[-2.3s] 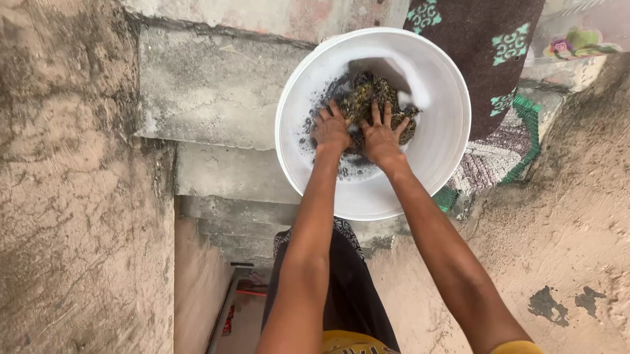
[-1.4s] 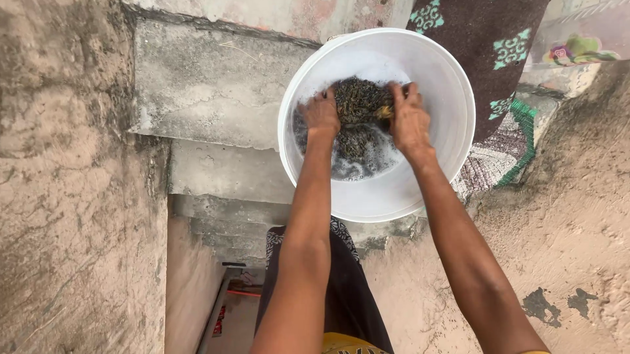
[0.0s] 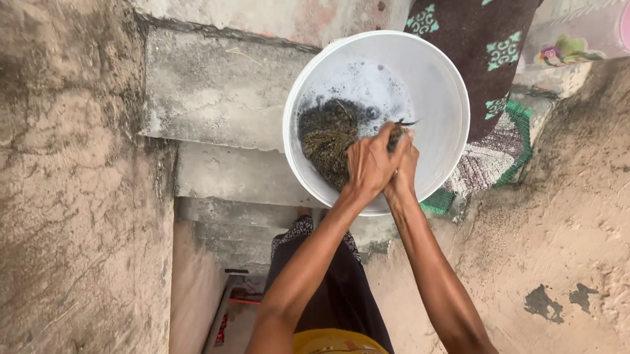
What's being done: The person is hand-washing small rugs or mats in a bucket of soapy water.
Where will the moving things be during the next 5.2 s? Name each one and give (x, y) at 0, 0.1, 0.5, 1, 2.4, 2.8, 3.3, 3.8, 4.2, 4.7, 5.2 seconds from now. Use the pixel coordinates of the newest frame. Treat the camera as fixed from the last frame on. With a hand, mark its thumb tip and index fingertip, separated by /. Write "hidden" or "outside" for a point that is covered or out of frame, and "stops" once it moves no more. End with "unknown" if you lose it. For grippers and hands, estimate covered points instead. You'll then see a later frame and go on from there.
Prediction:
wet black and yellow woven mat: (345, 143) (352, 141) (348, 140) (349, 145) (358, 145) (350, 119) (372, 136) (352, 140) (349, 145) (348, 145) (350, 152)
left hand: (408, 137)/(398, 121) (398, 103)/(385, 101) (407, 118)/(395, 113) (407, 134)/(394, 130) (333, 134)/(337, 140) (340, 121)/(343, 109) (382, 162)/(375, 137) (412, 153)/(401, 144) (406, 150)/(400, 141) (398, 131)/(388, 132) (391, 140)/(382, 140)
right hand: (409, 133)/(388, 140) (395, 138)/(383, 144) (408, 135)/(401, 130) (410, 141)/(396, 146) (392, 141)/(389, 131) (361, 138)/(363, 106) (416, 118)/(388, 116) (406, 149)/(393, 152) (408, 148)/(392, 143) (406, 136)/(393, 134) (398, 143)/(382, 143)

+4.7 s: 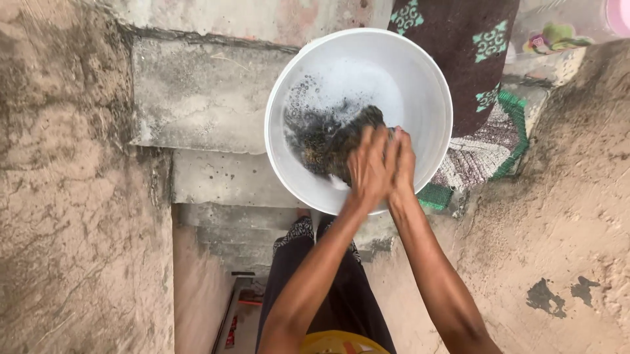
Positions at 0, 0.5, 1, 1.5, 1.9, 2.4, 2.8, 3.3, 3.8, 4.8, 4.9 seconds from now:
wet black and yellow woven mat: (345, 146) (347, 153) (356, 112) (372, 143) (358, 115) (340, 126) (349, 142) (363, 146) (357, 160) (359, 157) (356, 163)
left hand: (393, 130)/(383, 131) (386, 140)/(378, 139) (340, 125)/(342, 114) (348, 122)/(348, 94) (334, 127)/(336, 118) (383, 131)/(374, 121) (403, 134)/(398, 125) (418, 168)/(411, 159) (412, 157)/(405, 154) (404, 178)/(394, 164) (397, 156)/(386, 144)
right hand: (402, 135)/(391, 133) (395, 142)/(380, 142) (352, 135)/(354, 110) (400, 110)/(387, 138) (359, 145)/(383, 114) (388, 136)/(389, 130) (392, 146)/(393, 132) (402, 152)/(394, 140) (420, 149)/(404, 140) (408, 155)/(393, 154) (397, 166)/(389, 155)

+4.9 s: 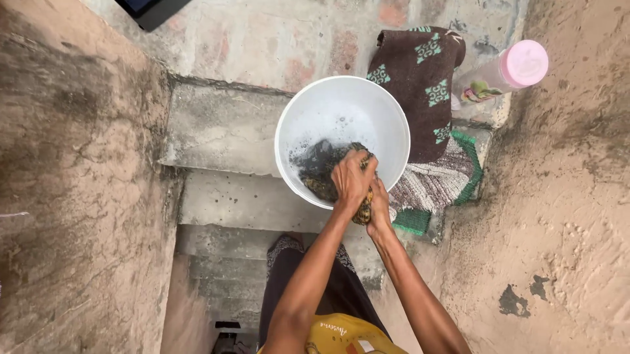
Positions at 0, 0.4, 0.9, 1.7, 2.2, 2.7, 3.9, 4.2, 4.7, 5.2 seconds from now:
wet black and yellow woven mat: (345, 180) (345, 179) (348, 174) (349, 179) (345, 175) (349, 177) (349, 165) (351, 166) (352, 164) (341, 171)
left hand: (375, 168)/(367, 161) (370, 167)/(358, 164) (355, 169)/(347, 168) (359, 165)/(353, 172) (362, 161)/(358, 173) (374, 160)/(372, 161) (378, 178)/(372, 173) (379, 173)/(373, 170) (347, 147)/(337, 147) (341, 167)/(334, 157)
right hand: (377, 184)/(371, 178) (375, 177)/(368, 175) (364, 168)/(360, 170) (369, 170)/(364, 174) (370, 170)/(366, 170) (378, 169)/(370, 170) (377, 162)/(369, 164) (377, 162)/(364, 168) (358, 158)/(372, 159) (348, 181)/(350, 166)

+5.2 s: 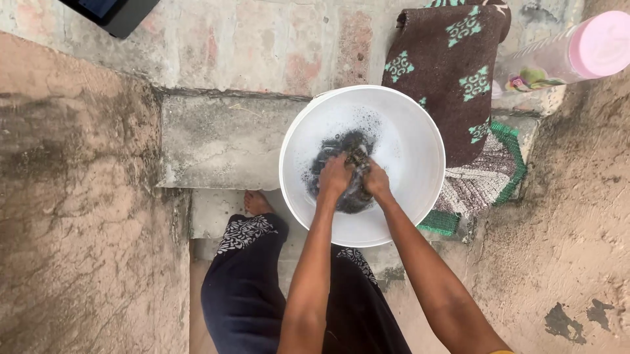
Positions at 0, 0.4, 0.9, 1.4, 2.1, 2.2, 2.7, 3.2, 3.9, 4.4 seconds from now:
wet black and yellow woven mat: (352, 167) (358, 152) (362, 165) (359, 171) (353, 171) (362, 176) (354, 175) (357, 176) (356, 180) (360, 177)
left hand: (352, 165)/(344, 153) (379, 162)/(370, 156) (389, 184)/(380, 175) (373, 161)/(366, 159) (389, 168)/(383, 167) (400, 192)/(394, 188) (392, 164)/(384, 164) (380, 158)/(374, 156) (391, 157)/(383, 156) (406, 196)/(398, 192)
right hand: (361, 177)/(363, 159) (381, 157)/(374, 160) (394, 159)/(376, 171) (381, 167)/(385, 174) (385, 176)/(381, 170) (404, 174)/(382, 184) (401, 178)/(380, 173) (388, 167)/(388, 169) (388, 176)/(387, 173) (408, 165)/(403, 165)

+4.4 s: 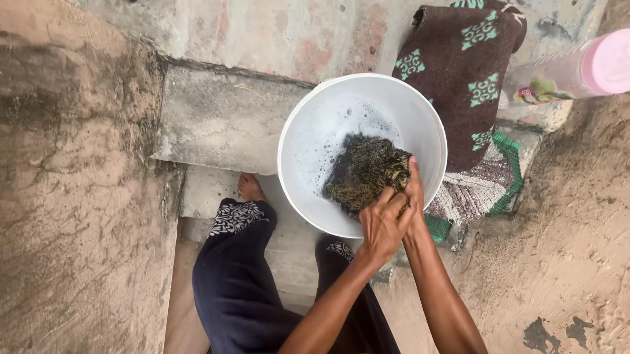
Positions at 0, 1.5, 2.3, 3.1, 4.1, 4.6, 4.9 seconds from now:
wet black and yellow woven mat: (366, 173) (404, 170) (361, 174) (355, 173) (356, 178) (349, 185) (348, 187)
left hand: (410, 194)/(402, 191) (363, 202)/(347, 195) (397, 154)/(385, 159) (388, 154)/(380, 159) (408, 195)/(401, 167) (393, 165)/(387, 158) (409, 188)/(402, 178)
right hand: (414, 166)/(408, 167) (447, 165)/(474, 163) (416, 166)/(394, 161) (408, 158)/(394, 157) (407, 167)/(404, 152) (390, 177)/(390, 167) (400, 164)/(392, 168)

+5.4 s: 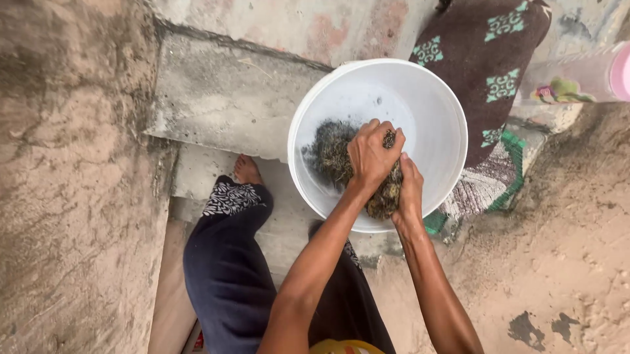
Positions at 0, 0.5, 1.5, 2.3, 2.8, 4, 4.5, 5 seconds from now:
wet black and yellow woven mat: (362, 167) (357, 163) (364, 174) (371, 147) (390, 152) (379, 172) (370, 168) (380, 171)
left hand: (400, 141)/(393, 142) (405, 167)/(398, 167) (418, 179)/(409, 182) (344, 90)/(352, 94) (359, 136)/(350, 121) (398, 148)/(385, 145) (404, 174)/(391, 164) (397, 143)/(385, 145)
right hand: (407, 163)/(394, 164) (410, 152)/(409, 157) (422, 157)/(413, 172) (386, 165)/(401, 164) (400, 160)/(431, 158) (413, 164)/(417, 155) (413, 164)/(415, 159) (409, 178)/(412, 167)

